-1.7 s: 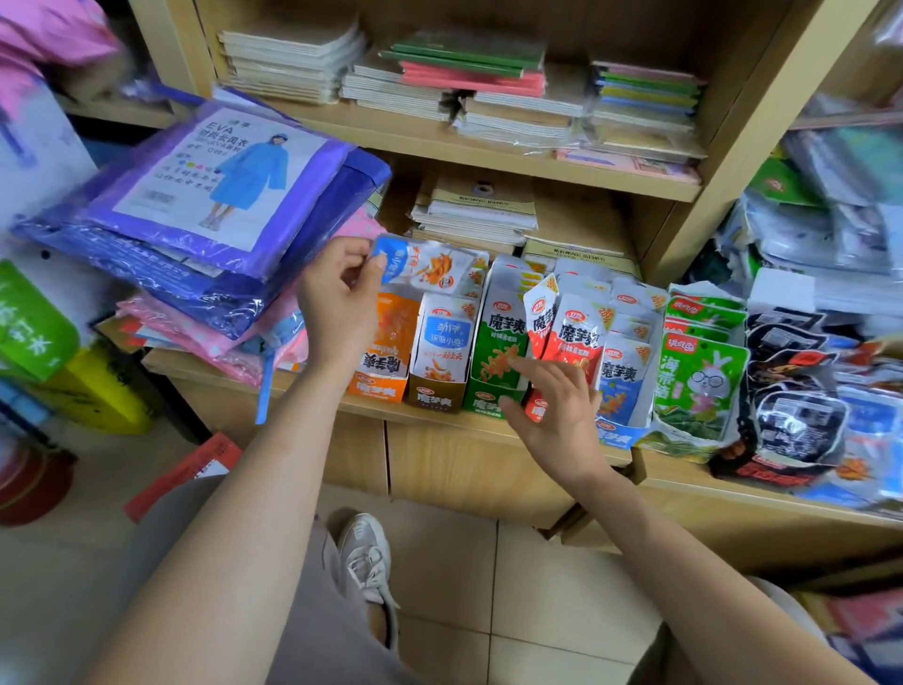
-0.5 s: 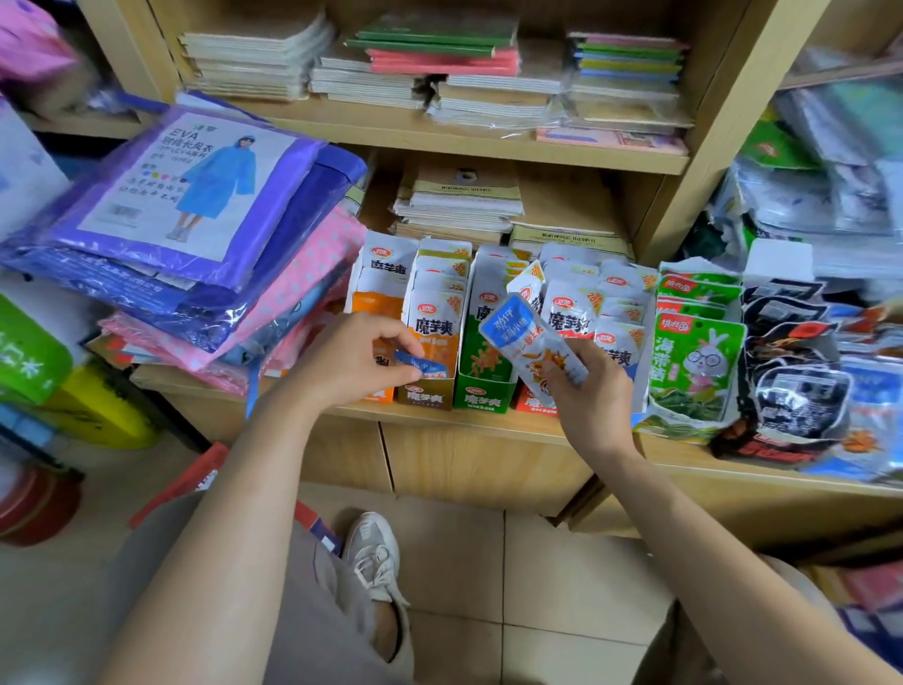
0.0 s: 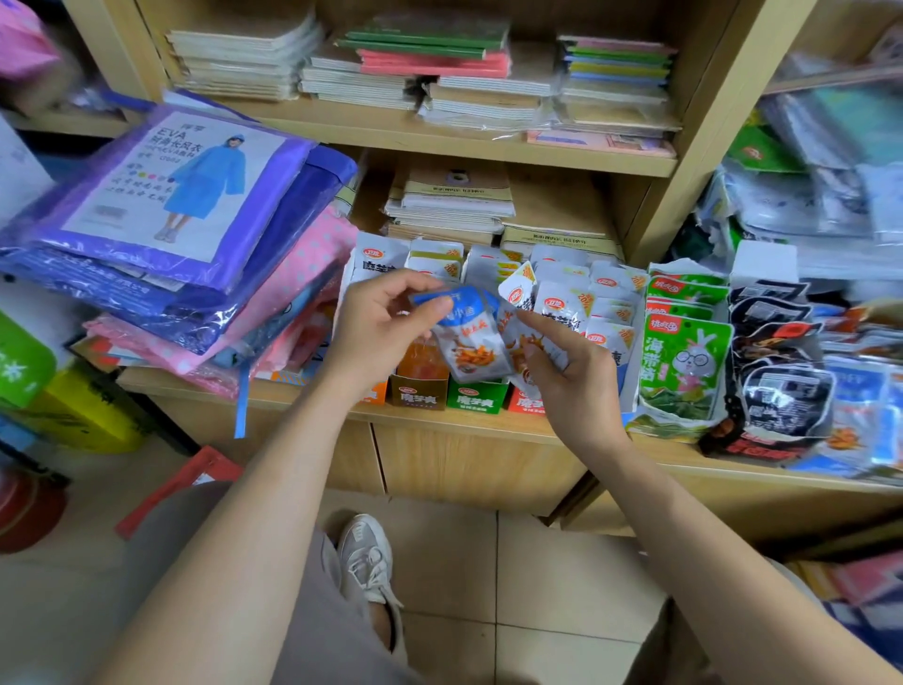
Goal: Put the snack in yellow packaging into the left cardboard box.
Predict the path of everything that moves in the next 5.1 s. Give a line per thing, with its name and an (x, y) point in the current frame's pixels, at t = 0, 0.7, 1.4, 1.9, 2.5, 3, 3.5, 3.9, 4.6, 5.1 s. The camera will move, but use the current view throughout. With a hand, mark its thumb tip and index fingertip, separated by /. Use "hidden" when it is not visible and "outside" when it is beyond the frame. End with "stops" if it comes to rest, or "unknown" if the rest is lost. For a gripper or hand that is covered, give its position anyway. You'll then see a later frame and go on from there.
blue and white fish snack packet: (531, 346) (676, 445) outside outside outside outside outside outside outside outside
blue and white fish snack packet: (470, 335) (651, 434) (900, 477) outside (873, 402) (902, 419) outside outside outside outside
left hand: (439, 305)/(441, 295) (566, 412)/(581, 368) (659, 422)/(647, 409) (815, 474)/(837, 416) (792, 468)/(832, 413) (888, 410)/outside (893, 379)/(899, 367) (858, 365)/(869, 350) (889, 474)/(875, 376) (843, 429)/(859, 355)
right hand: (533, 345)/(521, 310) (677, 442)/(688, 419) outside outside outside outside outside outside outside outside

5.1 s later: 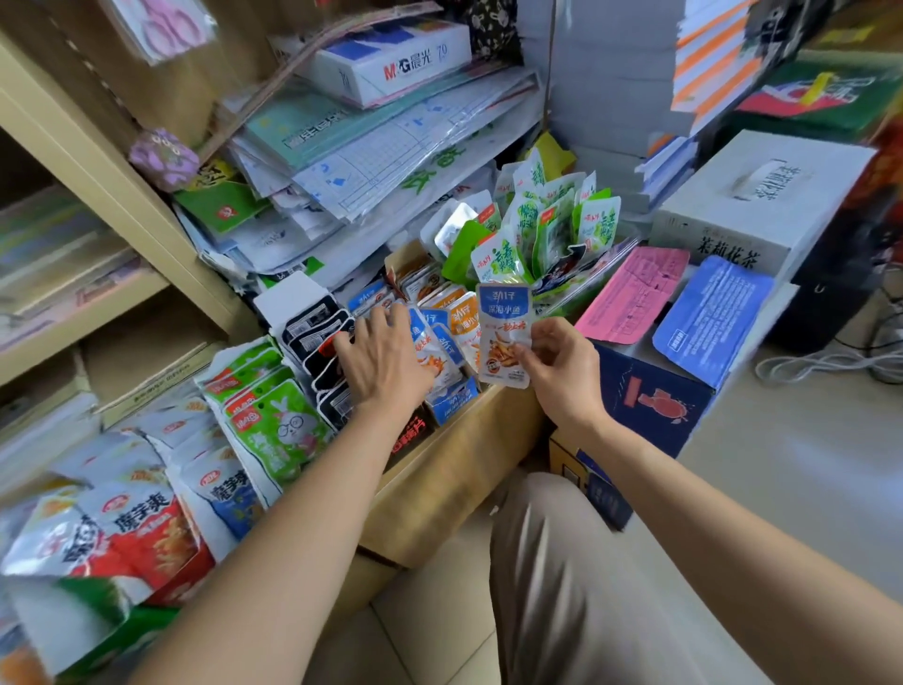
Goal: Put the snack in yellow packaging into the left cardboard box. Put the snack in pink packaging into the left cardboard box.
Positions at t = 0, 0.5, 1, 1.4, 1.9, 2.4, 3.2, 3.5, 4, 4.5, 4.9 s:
blue and white fish snack packet: (530, 487) (530, 487) (530, 487) (530, 487) (545, 492) (559, 500) (547, 521) (544, 500) (465, 354) (408, 359) (416, 365)
blue and white fish snack packet: (504, 335) (439, 345) (435, 359) (436, 365) (442, 369) (443, 367) (441, 365) (444, 365) (416, 356) hidden hidden
left hand: (441, 370)/(398, 317) (404, 340)/(392, 298) (446, 372)/(420, 332) (439, 368)/(421, 336) (455, 383)/(433, 348) (455, 382)/(429, 345) (451, 381)/(424, 342) (450, 371)/(424, 340) (382, 373)/(359, 342) (375, 411)/(352, 374) (372, 415)/(352, 375)
right hand: (518, 346)/(529, 336) (459, 350)/(464, 342) (505, 395)/(501, 383) (527, 493)/(528, 485) (527, 550)/(524, 504) (555, 547)/(548, 539) (541, 552)/(562, 520) (537, 506)/(540, 508) (469, 357)/(469, 339) (429, 383)/(423, 353) (417, 430)/(422, 395)

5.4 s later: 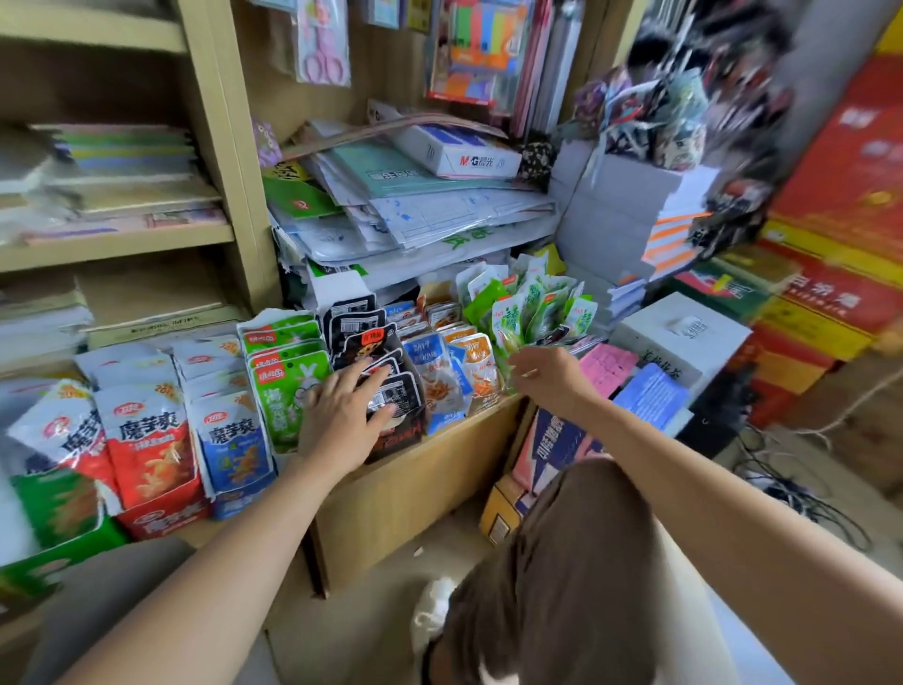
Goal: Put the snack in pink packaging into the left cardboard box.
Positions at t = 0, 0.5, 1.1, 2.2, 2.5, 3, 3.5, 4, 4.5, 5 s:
black snack packet: (552, 336) (552, 336) (552, 322) (507, 306) (482, 292) (370, 313) (361, 348) (369, 343) (368, 346) (367, 335)
blue and white fish snack packet: hidden hidden (559, 340) (508, 340) (536, 315) (510, 309) (478, 321) (453, 308) (413, 329) (424, 325)
left hand: (392, 400)/(383, 361) (469, 360)/(462, 339) (549, 329)/(550, 316) (499, 305)/(494, 299) (476, 289)/(473, 286) (370, 302)/(362, 292) (356, 345)/(353, 331) (412, 380)/(397, 348) (396, 386)/(383, 349) (439, 388)/(431, 350)
right hand: (515, 380)/(506, 363) (553, 357)/(569, 343) (555, 381)/(558, 347) (544, 346)/(550, 348) (573, 320)/(577, 326) (530, 320)/(530, 308) (497, 323)/(495, 312) (473, 312)/(462, 304) (415, 363)/(408, 352) (472, 363)/(461, 342)

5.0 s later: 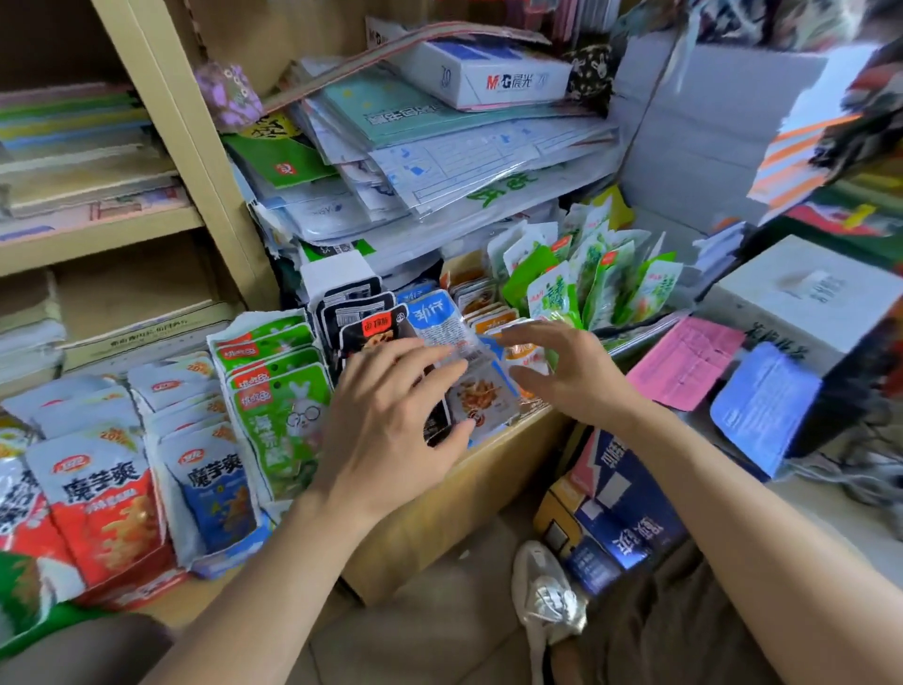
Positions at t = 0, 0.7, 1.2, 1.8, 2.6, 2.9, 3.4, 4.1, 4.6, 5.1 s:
blue and white fish snack packet: (444, 332) (444, 332) (444, 332) (484, 343) (469, 352) stops
blue and silver fish snack packet: hidden (639, 334) (643, 281) (663, 260) (713, 269) (712, 269) (706, 264) (642, 262) (441, 315) (416, 329)
blue and white fish snack packet: hidden hidden hidden hidden (642, 309) (591, 240) (568, 225) (475, 235) (304, 304) (284, 359)
left hand: (467, 414)/(454, 361) (475, 347)/(459, 327) (490, 356)/(471, 326) (510, 356)/(493, 325) (631, 332)/(616, 316) (587, 278)/(575, 265) (567, 269)/(555, 253) (461, 247)/(464, 239) (289, 323)/(291, 308) (273, 380)/(269, 362)
right hand: (513, 368)/(498, 339) (624, 343)/(635, 318) (670, 280)/(668, 286) (694, 271)/(686, 285) (742, 273)/(734, 283) (743, 274)/(734, 284) (735, 272)/(728, 283) (672, 266)/(668, 273) (467, 322)/(460, 317) (465, 328)/(448, 313)

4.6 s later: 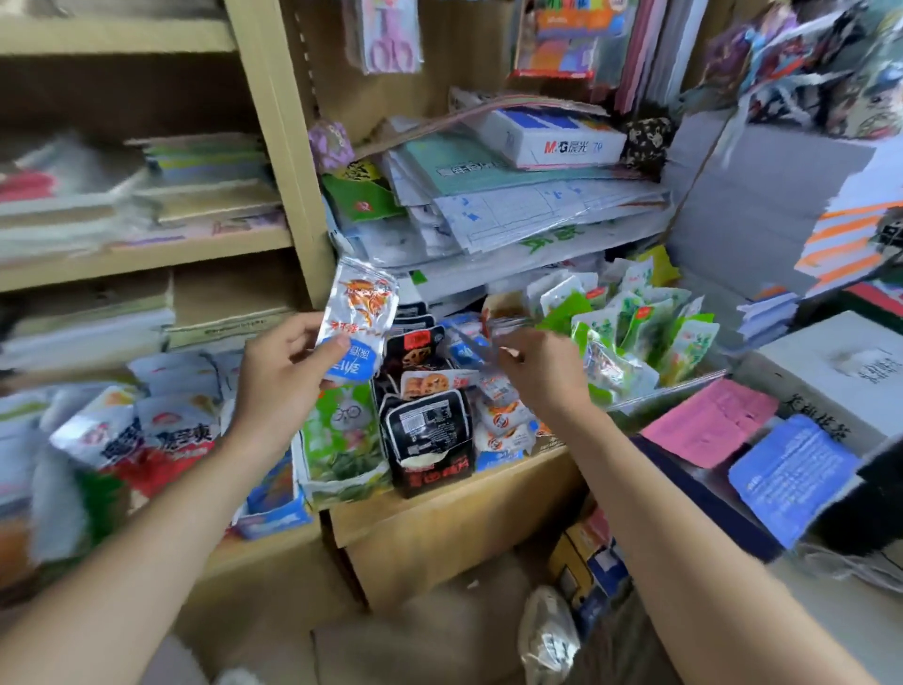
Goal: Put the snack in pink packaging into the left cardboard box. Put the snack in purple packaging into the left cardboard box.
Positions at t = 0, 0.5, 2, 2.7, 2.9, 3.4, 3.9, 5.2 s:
blue and silver fish snack packet: (473, 343) (448, 352) (446, 342) hidden hidden hidden hidden hidden
blue and white fish snack packet: (358, 319) (346, 361) (485, 343) (480, 369) (477, 370) (476, 365) (483, 371) (480, 376)
left hand: (344, 333)/(348, 321) (325, 378)/(324, 364) (462, 387)/(446, 351) (436, 425)/(426, 371) (435, 431)/(427, 370) (432, 429)/(420, 370) (394, 463)/(399, 424) (186, 422)/(196, 398)
right hand: (495, 352)/(489, 347) (490, 356)/(479, 343) (498, 366)/(513, 309) (496, 380)/(479, 366) (464, 417)/(467, 370) (462, 404)/(466, 375) (470, 392)/(468, 374) (328, 443)/(327, 413)

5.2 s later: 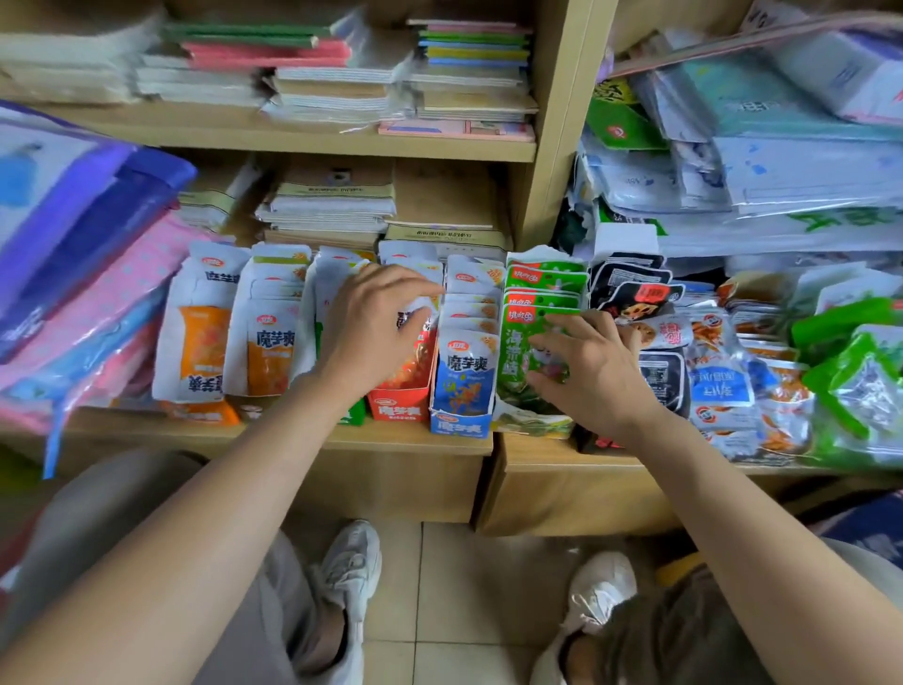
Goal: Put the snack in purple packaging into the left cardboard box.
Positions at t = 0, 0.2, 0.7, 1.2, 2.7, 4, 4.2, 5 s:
orange-yellow konjac snack packet: (205, 350) (205, 350) (205, 350) (205, 350) (139, 231) (242, 221) (236, 225) (250, 220)
yellow-brown konjac snack packet: (272, 350) (272, 350) (272, 350) (272, 350) (272, 350) (272, 350) (272, 350) (236, 380)
left hand: (421, 308)/(434, 288) (391, 384)/(399, 358) (320, 451)/(345, 385) (212, 467)/(240, 393) (77, 220)/(73, 224) (248, 354)/(239, 353) (229, 346)/(234, 327) (206, 373)/(206, 367)
right hand: (531, 371)/(534, 341) (515, 374)/(513, 336) (496, 441)/(482, 380) (452, 473)/(447, 419) (201, 270)/(191, 238) (286, 215)/(284, 207) (278, 216)/(280, 207) (290, 212)/(290, 202)

